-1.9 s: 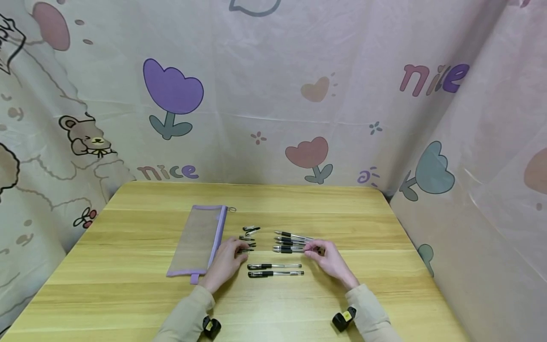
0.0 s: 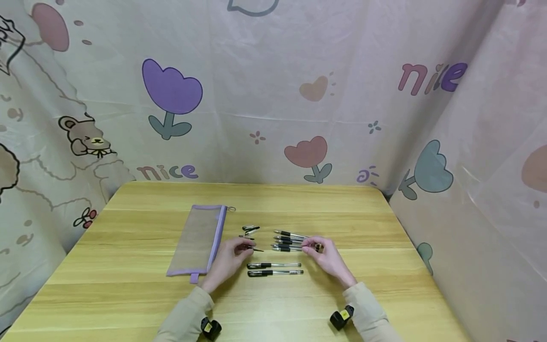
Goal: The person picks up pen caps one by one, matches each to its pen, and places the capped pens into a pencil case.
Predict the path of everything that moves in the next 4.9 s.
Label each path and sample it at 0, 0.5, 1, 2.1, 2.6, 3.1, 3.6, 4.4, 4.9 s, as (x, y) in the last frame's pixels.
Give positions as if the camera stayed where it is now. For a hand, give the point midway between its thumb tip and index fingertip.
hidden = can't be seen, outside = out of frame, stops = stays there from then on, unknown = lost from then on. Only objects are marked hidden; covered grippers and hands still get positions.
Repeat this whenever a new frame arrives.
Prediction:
clear gel pen with black grip: (293, 247) (291, 246) (290, 247) (286, 249) (284, 250) (283, 251) (282, 250) (280, 249) (276, 249)
right hand: (296, 251) (295, 251) (293, 252) (290, 252) (287, 253) (286, 256) (284, 255) stops

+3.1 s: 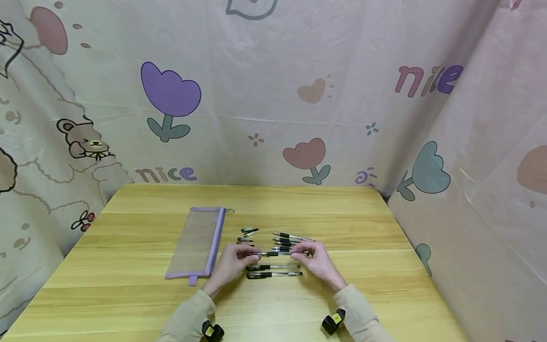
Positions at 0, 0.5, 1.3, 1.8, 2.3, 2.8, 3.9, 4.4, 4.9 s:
clear gel pen with black grip: (282, 253) (281, 252) (279, 251) (275, 250) (274, 254) (275, 258) stops
left hand: (254, 258) (252, 257) (251, 255) (248, 255) (244, 256) (246, 262) (244, 262) (242, 258) (242, 255)
right hand: (285, 257) (283, 256) (281, 257) (282, 254) (287, 257) (289, 262) (289, 264) (295, 257) (297, 255)

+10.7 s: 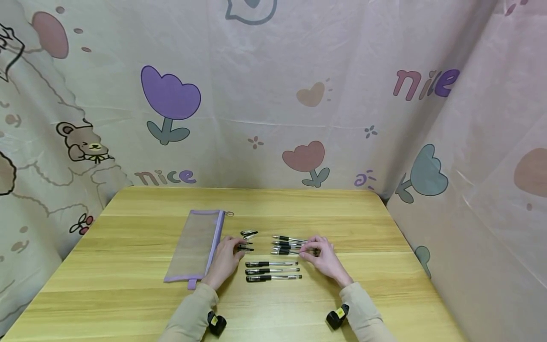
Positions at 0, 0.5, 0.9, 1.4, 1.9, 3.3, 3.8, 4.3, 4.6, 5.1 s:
clear gel pen with black grip: (294, 248) (294, 249) (294, 249) (294, 247) (293, 246) (289, 248) (287, 250) (284, 251) stops
clear pen cap with black clip: (246, 249) (247, 248) (247, 247) (247, 243) (249, 238) (261, 247) (263, 249) (263, 251) stops
left hand: (239, 251) (239, 253) (239, 254) (237, 248) (242, 244) (254, 249) (256, 251) (258, 254) stops

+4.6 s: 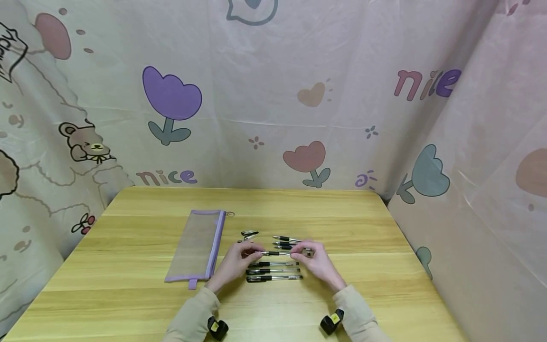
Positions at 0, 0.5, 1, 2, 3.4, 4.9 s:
clear gel pen with black grip: (284, 253) (284, 253) (282, 252) (277, 253) (274, 257) (275, 261)
clear pen cap with black clip: (263, 254) (263, 254) (261, 254) (257, 254) (254, 258) (254, 260)
left hand: (258, 256) (258, 258) (257, 258) (250, 256) (245, 260) (243, 256)

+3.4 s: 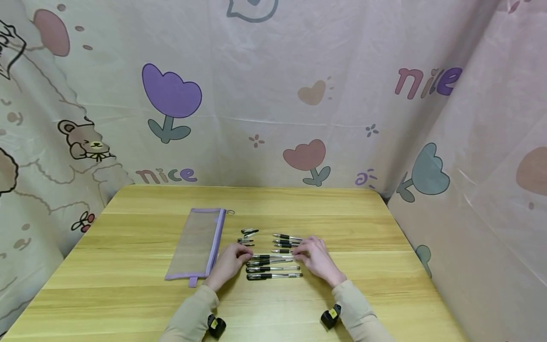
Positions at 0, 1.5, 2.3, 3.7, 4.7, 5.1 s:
left hand: (245, 258) (244, 255) (242, 254) (239, 247) stops
right hand: (288, 260) (295, 256) (295, 255) (297, 249) stops

